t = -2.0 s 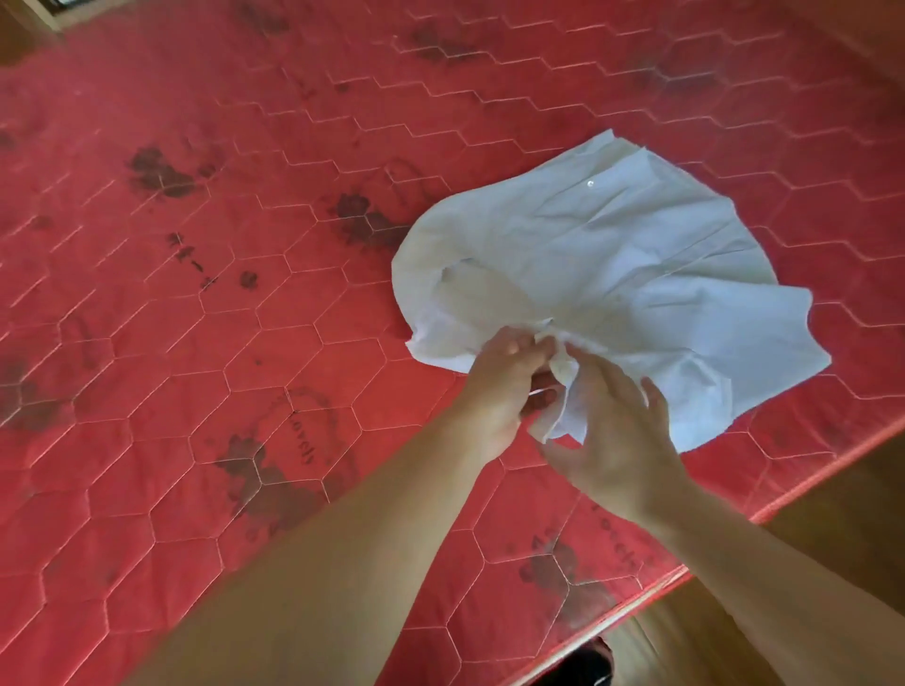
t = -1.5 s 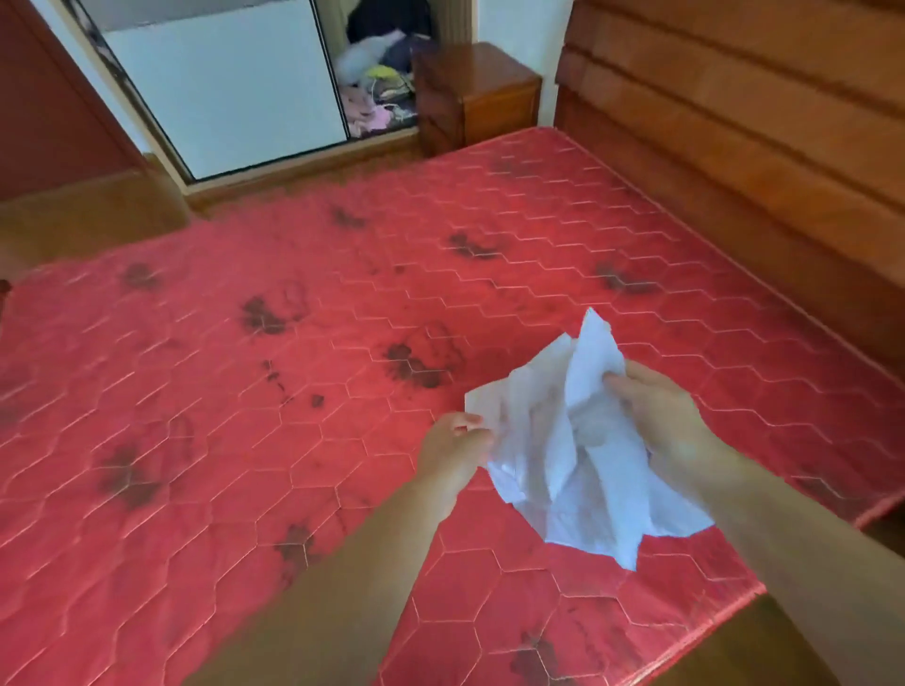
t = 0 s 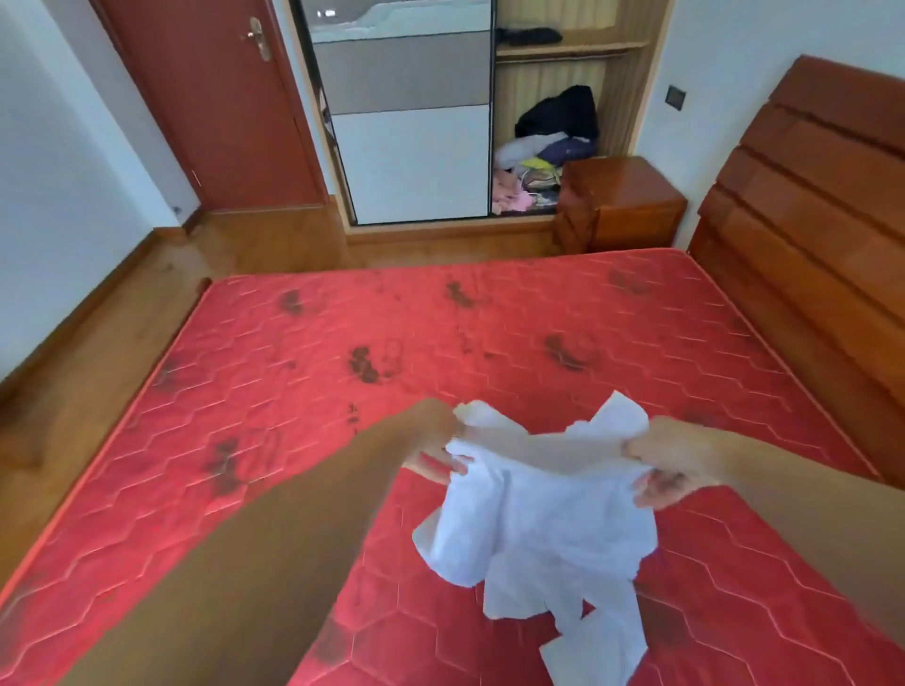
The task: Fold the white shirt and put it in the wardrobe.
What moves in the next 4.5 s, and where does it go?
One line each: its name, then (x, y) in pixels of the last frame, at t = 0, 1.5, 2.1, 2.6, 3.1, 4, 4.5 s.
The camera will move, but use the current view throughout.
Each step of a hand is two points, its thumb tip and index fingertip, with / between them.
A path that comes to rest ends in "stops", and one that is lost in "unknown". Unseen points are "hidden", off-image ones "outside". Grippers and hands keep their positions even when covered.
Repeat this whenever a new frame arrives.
white button-up shirt: (544, 516) (464, 557) (462, 563) (459, 559) (459, 546) (463, 543) (473, 533)
left hand: (461, 437)/(469, 443) outside (399, 616)/(389, 634) (358, 630)/(360, 641) (342, 649)/(336, 650) (575, 585)/(565, 565) (533, 489)/(516, 482)
right hand: (637, 460)/(631, 464) outside (535, 629)/(543, 660) (553, 618)/(555, 648) (582, 639)/(587, 646) (568, 510)/(582, 528) (591, 480)/(607, 475)

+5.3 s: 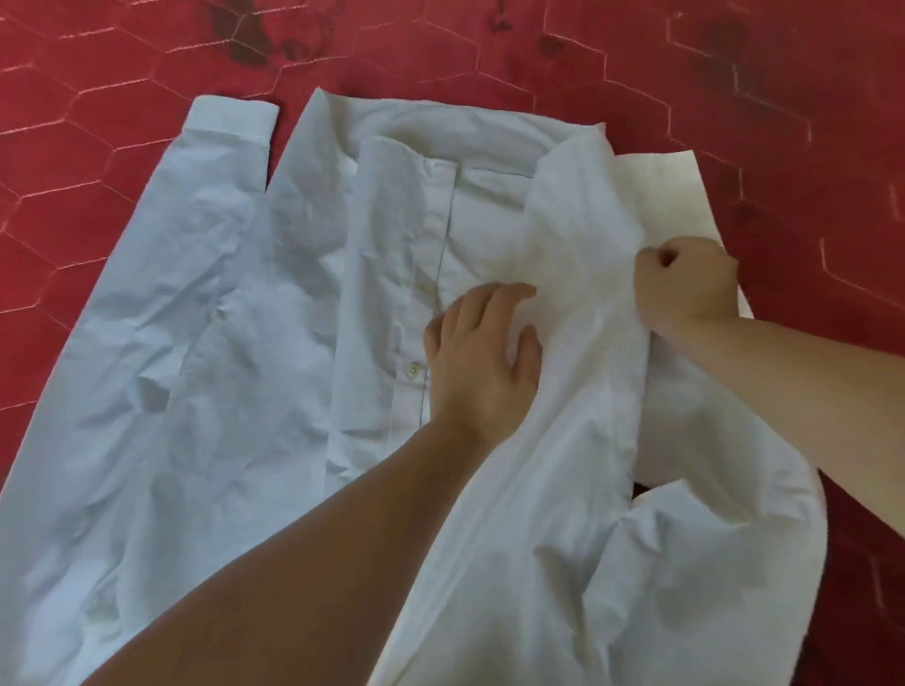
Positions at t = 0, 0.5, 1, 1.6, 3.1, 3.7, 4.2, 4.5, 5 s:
white button-up shirt: (403, 431) (406, 406) (418, 442) (404, 479) (380, 422) (364, 528) (388, 550) (414, 569) (447, 535)
left hand: (526, 331)/(524, 290) (546, 330)/(511, 272) (638, 351)/(609, 292) (777, 611)/(806, 556) (497, 394)/(501, 433) (579, 601)/(586, 627) outside/(654, 677) outside (574, 514)/(575, 537)
right hand: (658, 255)/(659, 287) (672, 246)/(730, 239) outside (810, 357)/(792, 369) (531, 277)/(579, 295) (651, 430)/(620, 428) (745, 554)/(711, 545) outside (779, 452)/(754, 459)

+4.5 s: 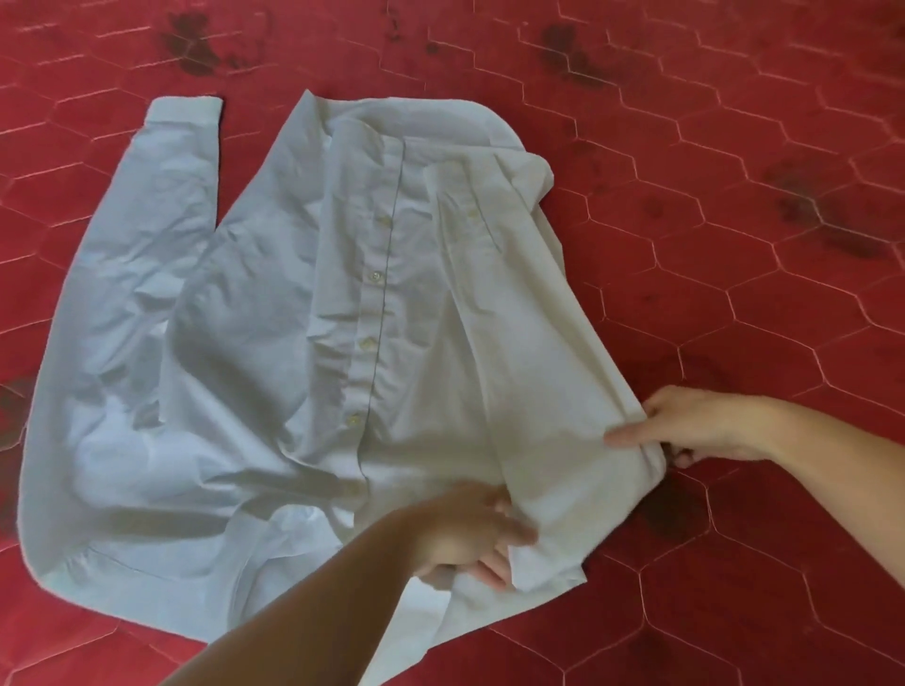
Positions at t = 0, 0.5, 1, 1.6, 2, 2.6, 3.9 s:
white button-up shirt: (353, 389) (379, 377) (394, 352) (404, 333) (405, 323) (413, 323) (279, 301)
left hand: (541, 537)/(538, 528) (465, 335)/(468, 351) (430, 246)/(420, 203) (425, 220)/(413, 181) (425, 218)/(410, 182) (422, 205)/(403, 169) (15, 360)/(34, 322)
right hand: (603, 448)/(611, 455) (603, 282)/(590, 292) (551, 200)/(553, 219) (553, 94)/(543, 103) (537, 131)/(549, 167) (501, 152)/(511, 138) (104, 321)/(161, 325)

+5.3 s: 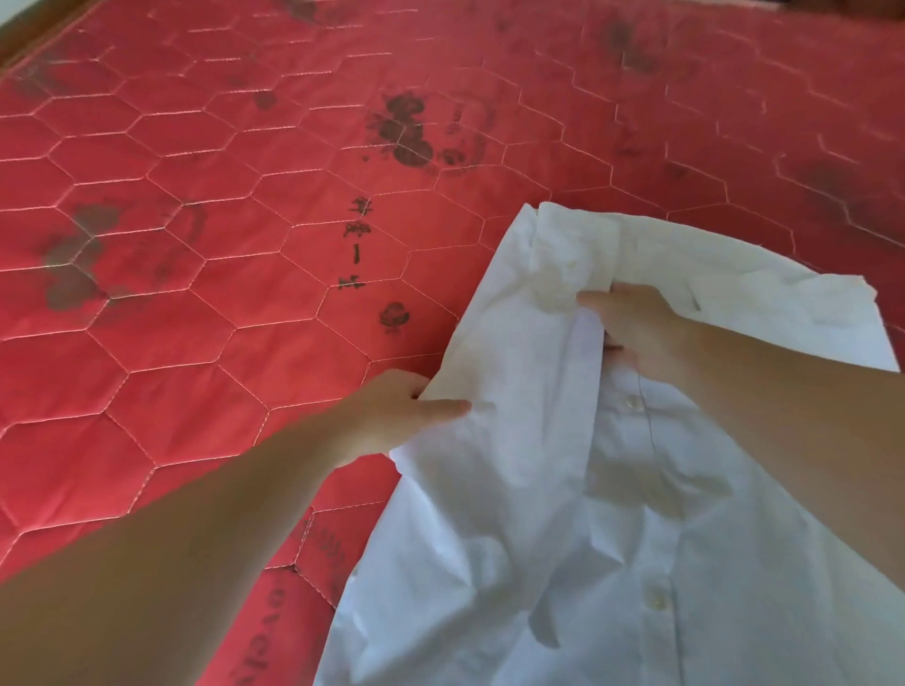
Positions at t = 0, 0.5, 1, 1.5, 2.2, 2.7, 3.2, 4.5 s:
white button-up shirt: (636, 502) (628, 486) (623, 541) (642, 609) (682, 684) (682, 684) outside outside
left hand: (468, 398)/(450, 425) (407, 404)/(382, 438) (404, 425)/(370, 461) (364, 490)/(348, 468) outside outside outside outside
right hand: (578, 301)/(573, 305) (492, 306)/(503, 260) (439, 413)/(456, 352) (437, 675)/(438, 568) outside outside outside outside

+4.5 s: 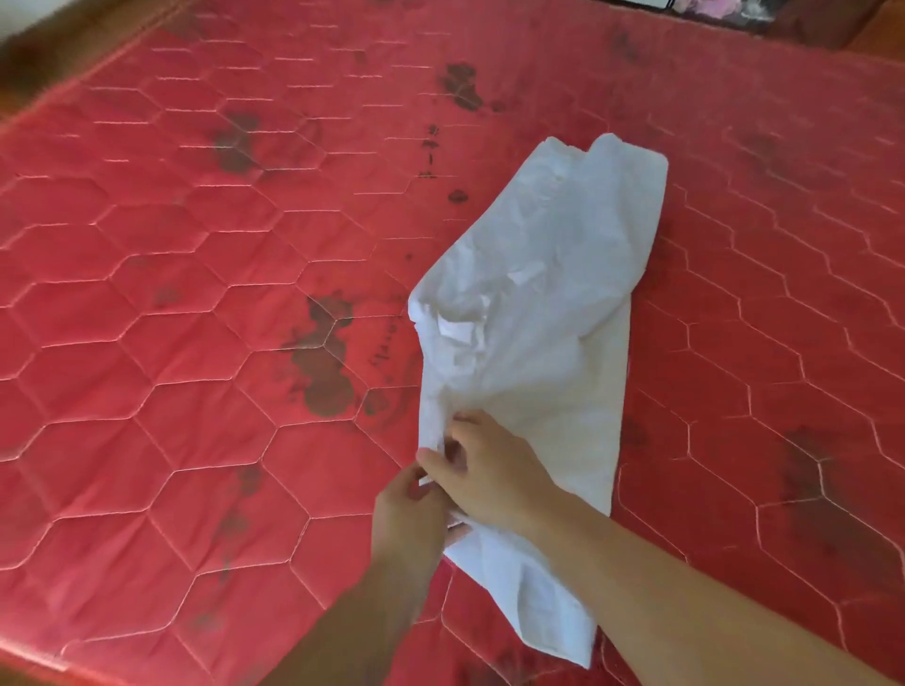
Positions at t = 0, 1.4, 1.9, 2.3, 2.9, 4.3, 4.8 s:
white button-up shirt: (534, 375) (537, 455) (561, 395) (559, 424) (592, 498) hidden (531, 392)
left hand: (447, 490)/(462, 472) (465, 543)/(454, 525) (475, 548)/(515, 502) (472, 584)/(475, 598) (575, 524)/(558, 530) unknown
right hand: (424, 452)/(450, 466) outside (667, 577)/(666, 569) (723, 616)/(700, 626) (777, 458)/(726, 456) unknown

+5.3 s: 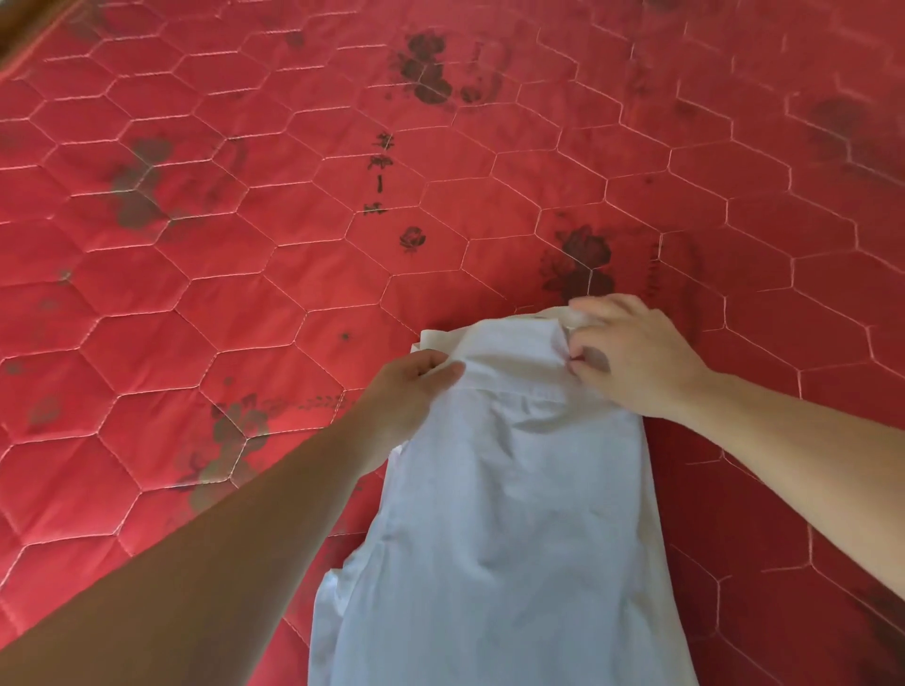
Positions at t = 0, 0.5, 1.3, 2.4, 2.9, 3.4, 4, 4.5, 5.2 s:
white button-up shirt: (509, 523) (501, 515) (513, 516) (519, 512) (519, 512) (519, 512) (551, 651) (513, 583) (554, 509)
left hand: (470, 363)/(461, 387) (484, 333)/(516, 338) (478, 340)/(493, 312) (510, 375)/(494, 323) (507, 473)/(504, 405) outside/(437, 588) outside (392, 605)/(407, 544) (557, 575)/(536, 487)
right hand: (569, 363)/(571, 358) (571, 307)/(581, 262) (614, 411)/(604, 357) (538, 373)/(539, 329) (525, 474)/(525, 409) outside/(579, 608) outside (631, 590)/(620, 570) (678, 484)/(690, 476)

